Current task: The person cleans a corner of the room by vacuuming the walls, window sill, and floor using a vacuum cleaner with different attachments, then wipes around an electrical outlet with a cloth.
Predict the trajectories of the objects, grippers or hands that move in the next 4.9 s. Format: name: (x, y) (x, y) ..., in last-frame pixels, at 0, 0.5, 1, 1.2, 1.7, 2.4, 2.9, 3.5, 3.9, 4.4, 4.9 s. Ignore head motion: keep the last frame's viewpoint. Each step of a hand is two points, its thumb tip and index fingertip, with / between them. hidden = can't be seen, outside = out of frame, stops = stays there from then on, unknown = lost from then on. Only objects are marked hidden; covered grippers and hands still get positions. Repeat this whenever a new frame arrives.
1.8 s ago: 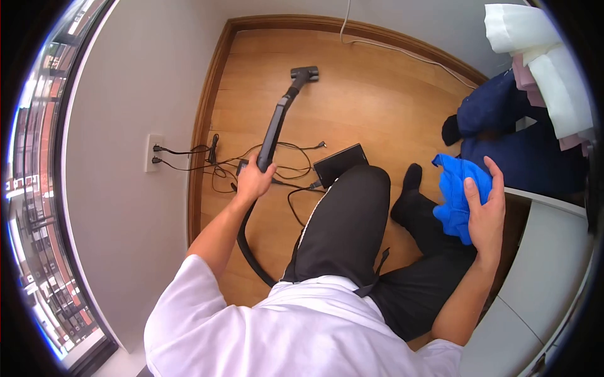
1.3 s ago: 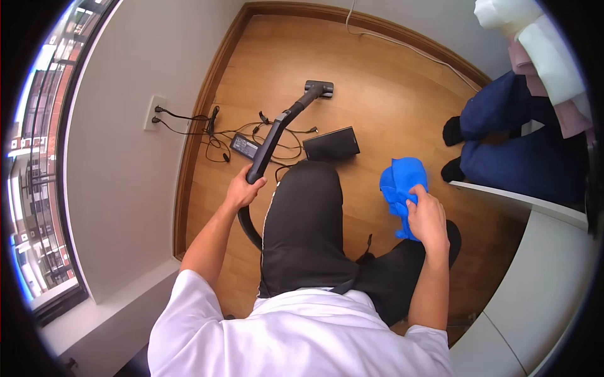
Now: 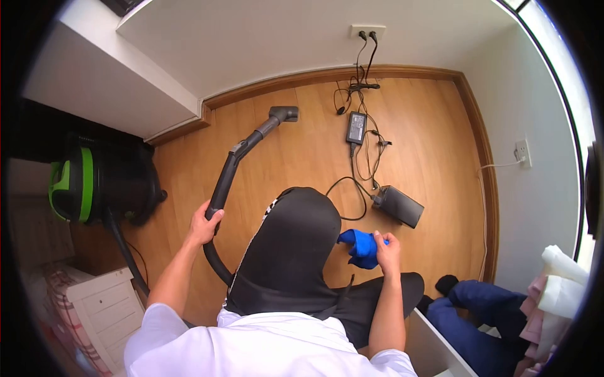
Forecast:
black vacuum wand with nozzle and hose: (236, 154) (280, 149) (329, 114) (329, 110) (358, 96) (211, 185) (202, 160) (208, 202) (178, 198) (209, 194) (221, 179)
blue microfiber cloth: (360, 247) (355, 239) (360, 243) (364, 244) (363, 244) (342, 254) (334, 250) (336, 253) (334, 252) (343, 240) (438, 170)
left hand: (226, 211)/(223, 201) (265, 198)/(258, 186) (314, 146)/(307, 137) (315, 139)/(307, 132) (345, 119)/(338, 111) (218, 226)/(208, 219) (219, 197)/(211, 198) (226, 243)/(216, 243) (201, 234)/(197, 239) (223, 236)/(212, 230) (204, 225)/(199, 212)
right hand: (378, 230)/(381, 243) (369, 226)/(374, 238) (369, 231)/(377, 244) (375, 232)/(382, 245) (374, 234)/(377, 246) (343, 236)/(349, 244) (327, 233)/(340, 240) (333, 234)/(342, 244) (332, 232)/(342, 241) (348, 223)/(357, 232) (459, 175)/(455, 183)

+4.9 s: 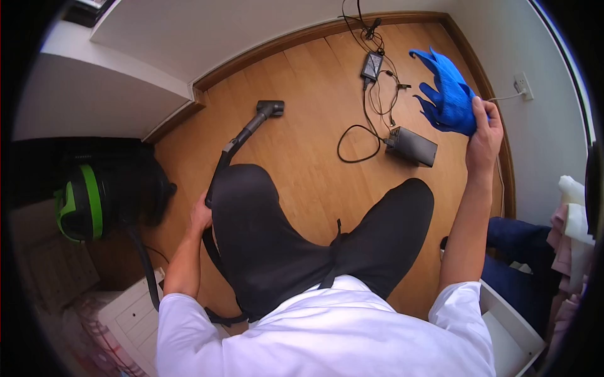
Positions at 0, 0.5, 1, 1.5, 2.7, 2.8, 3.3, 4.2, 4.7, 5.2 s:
black vacuum wand with nozzle and hose: (228, 153) (274, 130) (252, 161) (310, 171) (285, 152) (328, 181) (334, 197) (328, 182) (338, 261) (221, 184)
blue microfiber cloth: (449, 94) (451, 205) (384, 264) outside (276, 367) (275, 357) (262, 373) (254, 376) (277, 350) (307, 338)
left hand: (221, 203)/(213, 192) (228, 168)/(232, 162) (209, 178)/(215, 165) (254, 182)/(260, 169) (236, 162)/(243, 149) (274, 182)/(281, 169) (282, 188)/(290, 180) (279, 182)/(287, 171) (307, 239)/(319, 233) (192, 210)/(195, 198)
right hand: (471, 97)/(469, 105) (479, 188)/(473, 194) (426, 324)/(420, 322) outside outside outside outside outside (291, 360)/(286, 360) (327, 348)/(324, 345)

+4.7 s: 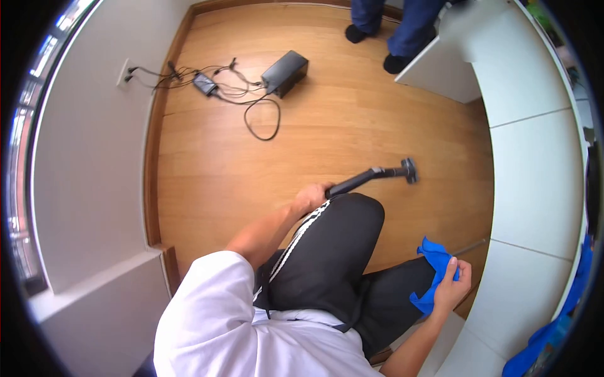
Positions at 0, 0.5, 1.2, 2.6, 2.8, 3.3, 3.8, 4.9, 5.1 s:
black vacuum wand with nozzle and hose: (366, 176) (240, 260) (223, 205) (182, 196) (184, 184) (197, 224) (120, 225) (88, 135) (85, 136)
blue microfiber cloth: (437, 271) (434, 233) (412, 172) (358, 110) (358, 121) (333, 138) (362, 158) (291, 129) (292, 139)
black box-shaped power unit: (285, 74) (285, 74) (285, 74) (320, 121) (304, 135) (286, 137) stops
thin black power cord: (158, 87) (158, 87) (158, 87) (216, 93) (207, 100) (195, 105) stops
left hand: (331, 198)/(331, 185) (253, 299)/(245, 292) (248, 301)/(237, 293) (222, 243)/(213, 249) (223, 247)/(214, 252) (244, 289)/(237, 296) (159, 262)/(144, 264) (104, 167)/(102, 170) (99, 172)/(101, 176)
right hand: (454, 259)/(452, 265) (453, 212)/(450, 217) (458, 153)/(447, 153) (331, 134)/(337, 105) (315, 149)/(323, 119) (312, 144)/(325, 128) (367, 145)/(375, 154) (304, 95)/(323, 105) (300, 101)/(319, 110)

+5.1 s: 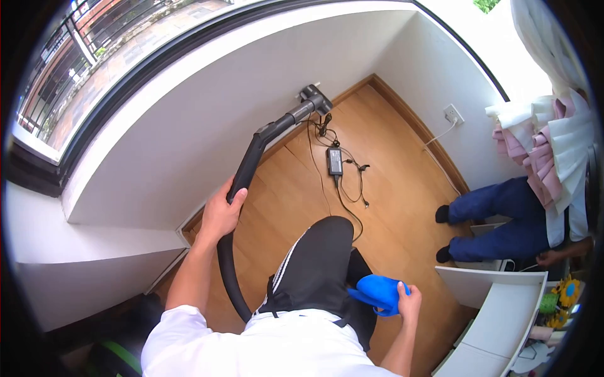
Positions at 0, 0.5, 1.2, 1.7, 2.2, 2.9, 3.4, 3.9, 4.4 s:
black vacuum wand with nozzle and hose: (261, 139) (289, 174) (293, 180) (285, 208) (223, 312) (252, 276) (284, 235) hidden hidden
blue microfiber cloth: (377, 293) (376, 302) (380, 290) (377, 303) (426, 291) (381, 272) (340, 196) (316, 130) (322, 128)
thin black power cord: (318, 172) (318, 172) (318, 172) (318, 172) (318, 172) (318, 172) (304, 150) (316, 186) (320, 186)
left hand: (245, 191)/(232, 180) (268, 207)/(262, 201) (281, 207)/(281, 210) (263, 243)/(260, 238) (229, 343)/(223, 342) (341, 225)/(337, 215) (324, 178)/(323, 182) (327, 126)/(322, 130) (323, 111)/(322, 118)
right hand: (402, 282)/(403, 291) (399, 294)/(399, 303) (397, 279)/(402, 287) (395, 300)/(395, 306) (448, 297)/(442, 287) (412, 273)/(408, 264) (350, 197)/(351, 192) (318, 200)/(316, 200) (325, 204)/(325, 204)

